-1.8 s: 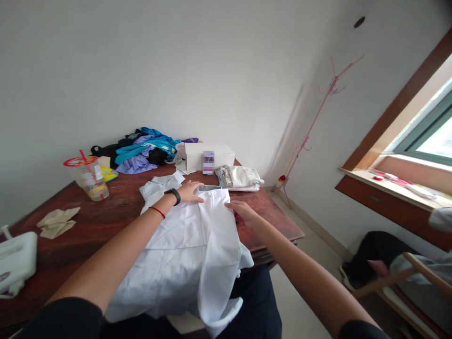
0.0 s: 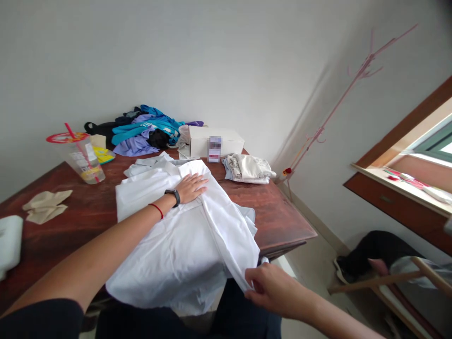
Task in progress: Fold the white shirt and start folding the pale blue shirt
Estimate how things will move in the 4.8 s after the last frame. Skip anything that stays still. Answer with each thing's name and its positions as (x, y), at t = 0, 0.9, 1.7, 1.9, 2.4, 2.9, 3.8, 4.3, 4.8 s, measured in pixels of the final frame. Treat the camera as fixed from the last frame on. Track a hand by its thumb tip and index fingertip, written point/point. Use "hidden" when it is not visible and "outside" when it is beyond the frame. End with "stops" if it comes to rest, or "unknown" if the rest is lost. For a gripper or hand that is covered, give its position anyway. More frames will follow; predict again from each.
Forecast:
white shirt: (184, 234) (183, 244) (192, 249) (192, 250) (183, 245) (179, 246) (184, 239) (193, 242) (202, 251)
left hand: (205, 189)/(208, 181) (196, 206)/(208, 203) (204, 207)/(210, 197) (205, 216)/(212, 209) (206, 207)/(206, 191) (203, 203)/(205, 192) (124, 204)/(119, 192) (169, 181)/(170, 174) (224, 191)/(224, 182)
right hand: (250, 299)/(252, 296) (252, 250)/(255, 252) (259, 245)/(261, 249) (260, 243)/(263, 250) (203, 247)/(200, 223) (199, 250)/(200, 219) unknown

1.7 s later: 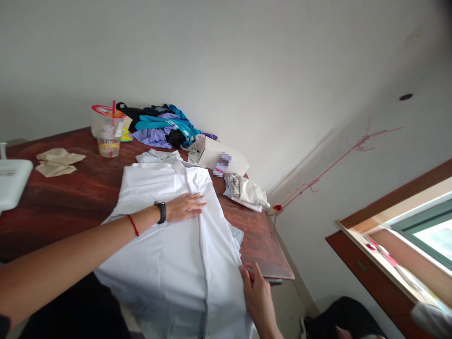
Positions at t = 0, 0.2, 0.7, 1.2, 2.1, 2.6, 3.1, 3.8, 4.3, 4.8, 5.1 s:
white shirt: (177, 250) (176, 251) (170, 242) (166, 242) (171, 238) (183, 242) (187, 255) (193, 242) (203, 237) stops
left hand: (201, 212)/(208, 205) (200, 221)/(207, 217) (202, 213)/(206, 198) (201, 209)/(205, 200) (135, 184)/(132, 171) (183, 178)/(185, 172) (224, 204)/(225, 196) (206, 182)/(214, 177) (214, 177)/(207, 175) (212, 158)/(210, 157) (213, 173)/(213, 168)
right hand: (242, 266)/(241, 272) (243, 265)/(243, 274) (191, 250)/(195, 227) (185, 253)/(194, 223) unknown

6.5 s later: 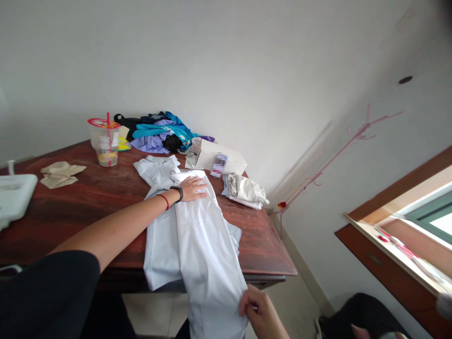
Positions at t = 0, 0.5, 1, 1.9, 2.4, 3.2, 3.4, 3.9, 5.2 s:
white shirt: (206, 250) (208, 248) (206, 240) (206, 237) (215, 240) (175, 222) stops
left hand: (206, 196)/(207, 186) (202, 177)/(198, 175) (179, 178)/(176, 178) (172, 165)/(168, 174) unknown
right hand: (247, 315)/(237, 319) (244, 282)/(244, 277) (221, 236)/(223, 237) (231, 237)/(233, 246) (247, 245)/(246, 254) (222, 205)/(222, 200) (205, 209)/(205, 198) (242, 215)/(245, 208) (263, 222)/(263, 213)

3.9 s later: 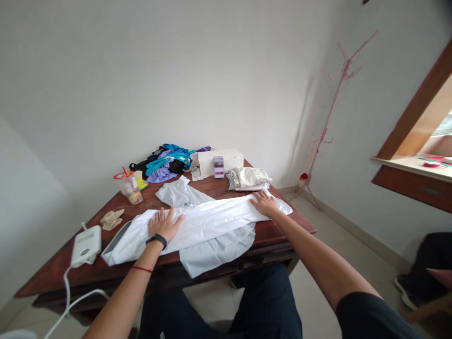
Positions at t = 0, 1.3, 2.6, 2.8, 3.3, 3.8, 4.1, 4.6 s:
white shirt: (198, 222) (198, 224) (201, 220) (200, 220) (178, 231) (166, 232) (167, 231) (163, 233)
left hand: (182, 215)/(172, 208) (181, 216)/(172, 208) (180, 216)/(172, 209) (179, 216)/(173, 208) (207, 213)/(200, 202) (224, 211)/(224, 197) (230, 216)/(232, 210) (220, 211)/(214, 203)
right hand: (250, 199)/(253, 193) (269, 197)/(269, 190) (267, 202)/(265, 195) (260, 194)/(259, 186) (223, 245)/(220, 246) (220, 251)/(216, 246) (228, 228)/(227, 239) (237, 215)/(236, 223)

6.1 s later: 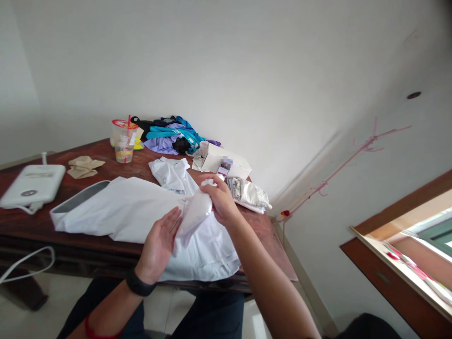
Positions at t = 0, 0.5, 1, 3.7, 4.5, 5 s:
white shirt: (138, 211) (129, 213) (122, 216) (176, 241) (216, 253) (265, 190)
left hand: (167, 216)/(179, 208) (176, 232)/(181, 215) unknown
right hand: (200, 190)/(199, 178) (124, 189)/(125, 179) (91, 189)/(101, 179) (212, 222)/(211, 207) (244, 237)/(230, 235) (278, 186)/(275, 184)

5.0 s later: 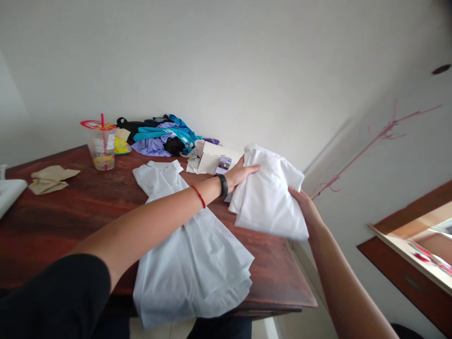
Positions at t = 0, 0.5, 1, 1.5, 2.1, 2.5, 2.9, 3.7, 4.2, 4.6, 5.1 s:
white shirt: (270, 193) (257, 194) (261, 196) stops
right hand: (286, 189)/(282, 186) (277, 198)/(280, 195) (208, 211)/(204, 210) (216, 207)/(211, 207) (219, 207)/(214, 206) (219, 206)/(214, 205) (219, 206)/(215, 206) (217, 209)/(212, 209) stops

